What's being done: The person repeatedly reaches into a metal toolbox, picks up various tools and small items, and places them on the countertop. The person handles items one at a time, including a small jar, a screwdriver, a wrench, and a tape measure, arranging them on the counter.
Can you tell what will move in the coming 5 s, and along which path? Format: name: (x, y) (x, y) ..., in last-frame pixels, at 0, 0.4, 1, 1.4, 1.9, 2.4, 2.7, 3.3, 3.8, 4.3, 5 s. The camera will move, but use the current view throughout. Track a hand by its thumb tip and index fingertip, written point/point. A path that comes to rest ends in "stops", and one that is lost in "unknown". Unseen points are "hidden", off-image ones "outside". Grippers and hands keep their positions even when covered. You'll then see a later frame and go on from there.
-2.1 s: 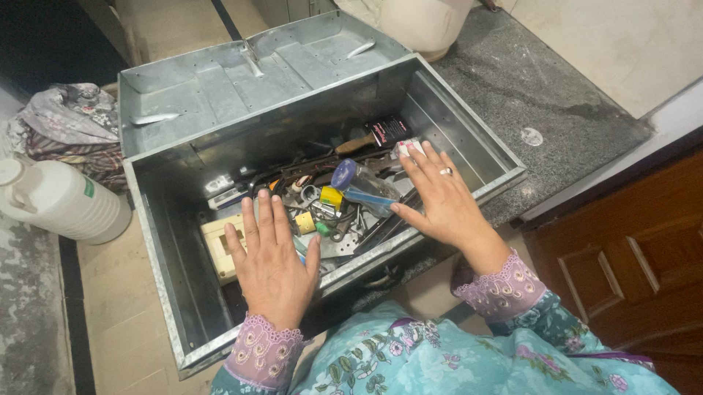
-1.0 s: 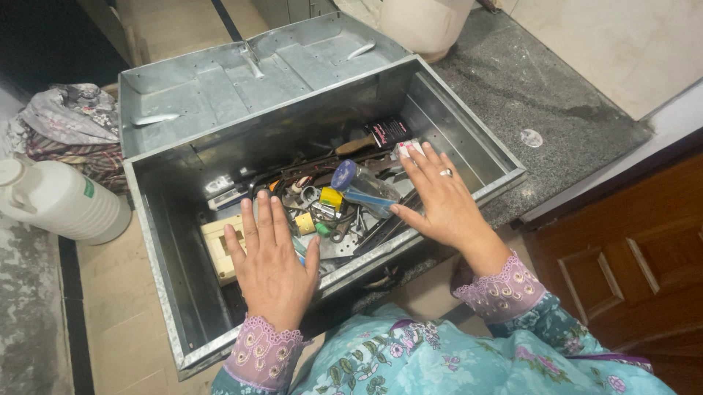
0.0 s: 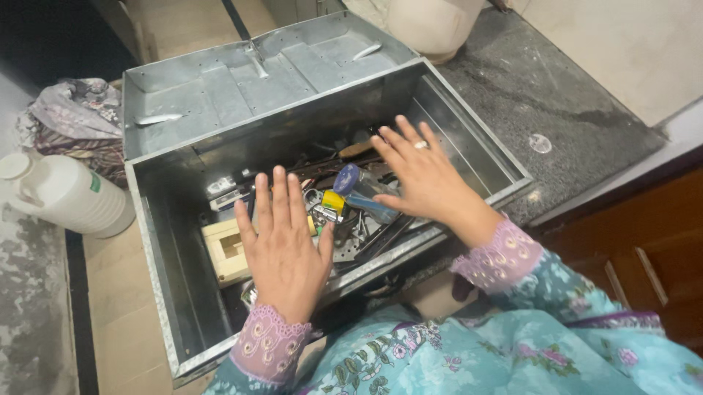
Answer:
small clear jar with purple lid: (358, 184) (358, 184) (330, 199) (374, 159) (548, 111) (659, 63) (623, 61) (559, 50) (511, 58) (486, 69) (468, 89)
left hand: (330, 222)/(289, 175) (322, 213)/(286, 169) (317, 217)/(285, 175) (355, 212)/(326, 166) (459, 180)/(431, 129) (561, 132)/(544, 75) (561, 122)/(541, 68) (536, 104)/(512, 55) (511, 99)/(485, 58) (497, 101)/(471, 64) (509, 66)/(492, 12)
right hand: (378, 201)/(378, 137) (353, 219)/(324, 164) (343, 221)/(313, 163) (373, 192)/(361, 115) (468, 162)/(506, 49) (567, 115)/outside (562, 107)/(647, 3) (533, 84)/(578, 4) (505, 82)/(527, 19) (489, 85)/(504, 30) (508, 71)/(523, 6)

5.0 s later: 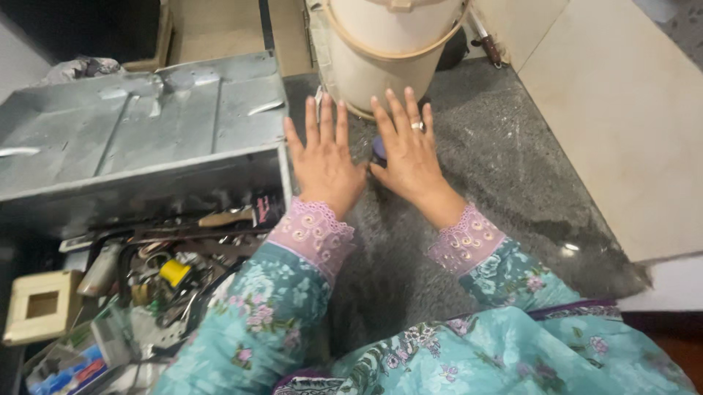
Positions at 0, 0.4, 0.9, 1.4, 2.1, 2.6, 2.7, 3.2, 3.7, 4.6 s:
paintbrush with wooden handle and black sleeve: (247, 213) (247, 213) (247, 213) (247, 213) (247, 213) (247, 218) (246, 217) (161, 208) (124, 224) (284, 231)
left hand: (365, 166)/(338, 101) (244, 222)/(198, 149) (115, 279)/(53, 219) (101, 273)/(58, 216) (92, 266)/(57, 212) (95, 265)/(65, 213) (96, 266)/(68, 213) (113, 270)/(91, 214) (133, 276)/(100, 213) (296, 268)/(267, 194)
right hand: (370, 169)/(375, 100) (278, 225)/(271, 152) (181, 279)/(151, 218) (155, 270)/(119, 227) (153, 258)/(126, 234) (173, 247)/(159, 223) (174, 244)/(165, 222) (126, 234)/(79, 190) (98, 255)/outside (291, 253)/(231, 233)

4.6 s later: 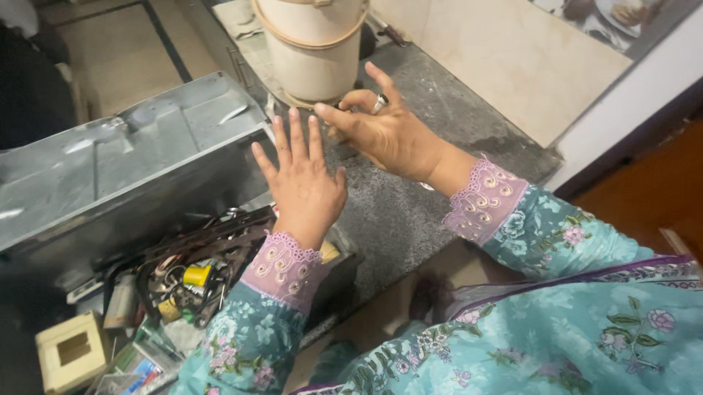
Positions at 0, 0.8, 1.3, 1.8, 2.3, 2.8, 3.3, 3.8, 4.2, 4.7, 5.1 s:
paintbrush with wooden handle and black sleeve: (338, 123) (379, 148) (365, 165) (357, 176) (353, 199) stops
thin flat rusty metal file: (239, 243) (239, 243) (239, 243) (239, 243) (239, 243) (239, 243) (239, 243) (239, 243) (239, 243) (239, 243) (234, 258)
left hand: (343, 173)/(310, 116) (334, 159)/(319, 120) (338, 163)/(323, 134) (341, 164)/(322, 135) (343, 165)/(322, 133) (321, 172)/(296, 136) (271, 195)/(247, 160) (229, 218)/(194, 185) (194, 240)/(157, 207) (177, 261)/(146, 228) (165, 266)/(134, 235)
right hand: (345, 143)/(319, 107) (383, 182)/(363, 179) (379, 206)/(358, 212) (379, 220)/(357, 227) (376, 202)/(351, 202) (338, 164)/(337, 115) (288, 190)/(281, 133) (257, 212)/(226, 159) (243, 242)/(199, 200) (261, 240)/(229, 220) (266, 248)/(239, 243)

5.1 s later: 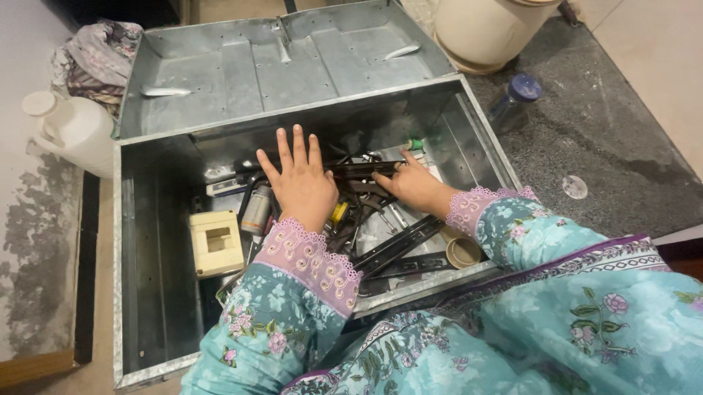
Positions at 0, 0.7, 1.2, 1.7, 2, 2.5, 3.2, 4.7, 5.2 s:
thin flat rusty metal file: (365, 187) hidden hidden hidden hidden (550, 173) (495, 189) hidden hidden
left hand: (328, 173)/(311, 134) (356, 171)/(350, 132) (422, 133)/(422, 139) (528, 123)/(516, 135) (590, 116)/(572, 124) (586, 129)/(577, 123) (574, 132)/(576, 94) (481, 127)/(477, 84) (354, 139)/(354, 95)
right hand: (402, 187)/(376, 174) (442, 136)/(414, 106) (537, 110)/(522, 66) (656, 121)/(668, 74) (680, 140)/(702, 97) (598, 192)/(616, 156) (530, 201)/(537, 178) (541, 122)/(568, 60) (398, 167)/(381, 116)

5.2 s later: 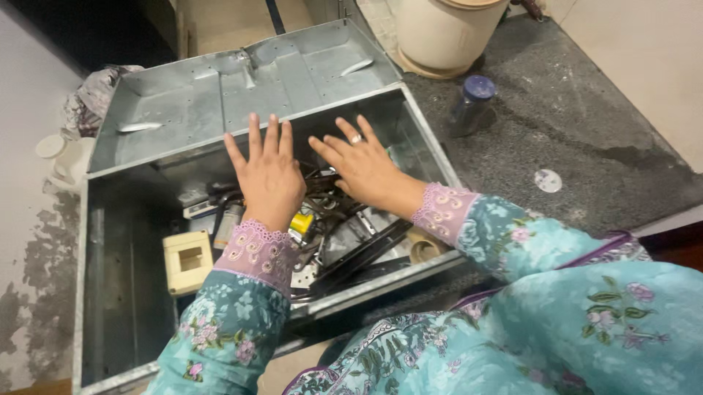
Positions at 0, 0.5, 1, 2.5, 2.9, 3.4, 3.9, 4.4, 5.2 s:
black metal drawer slide rail: (313, 178) (313, 178) (293, 179) (452, 114) (510, 122) (576, 113) (612, 108) (608, 121) (584, 131)
left hand: (292, 163)/(284, 121) (266, 189)/(264, 155) (268, 201)/(267, 163) (432, 114)/(469, 49) (498, 114)/(539, 58) (569, 95)/(621, 44) (633, 81)/(675, 43) (632, 91)/(666, 67) (609, 101)/(636, 77)
right hand: (340, 185)/(311, 139) (323, 189)/(300, 170) (321, 186)/(300, 170) (507, 137)/(521, 74) (567, 145)/(590, 88) (617, 142)/(661, 86) (650, 131)/(694, 88) (641, 132)/(676, 93) (613, 138)/(638, 100)

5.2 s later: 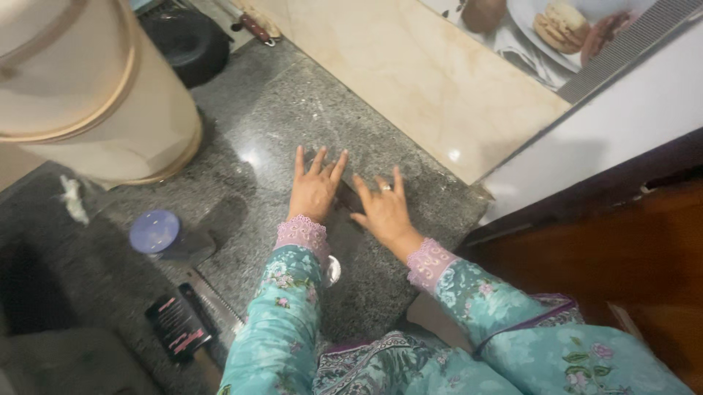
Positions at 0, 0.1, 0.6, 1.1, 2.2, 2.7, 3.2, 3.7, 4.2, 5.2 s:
black metal drawer slide rail: (345, 194) (358, 217) stops
left hand: (332, 182)/(344, 149) (320, 181)/(331, 148) (255, 239)/(232, 194) (39, 391)/outside outside outside outside outside outside outside
right hand: (353, 217)/(356, 174) (344, 213)/(349, 170) (279, 252)/(266, 201) (93, 391)/(42, 348) outside outside outside outside outside outside

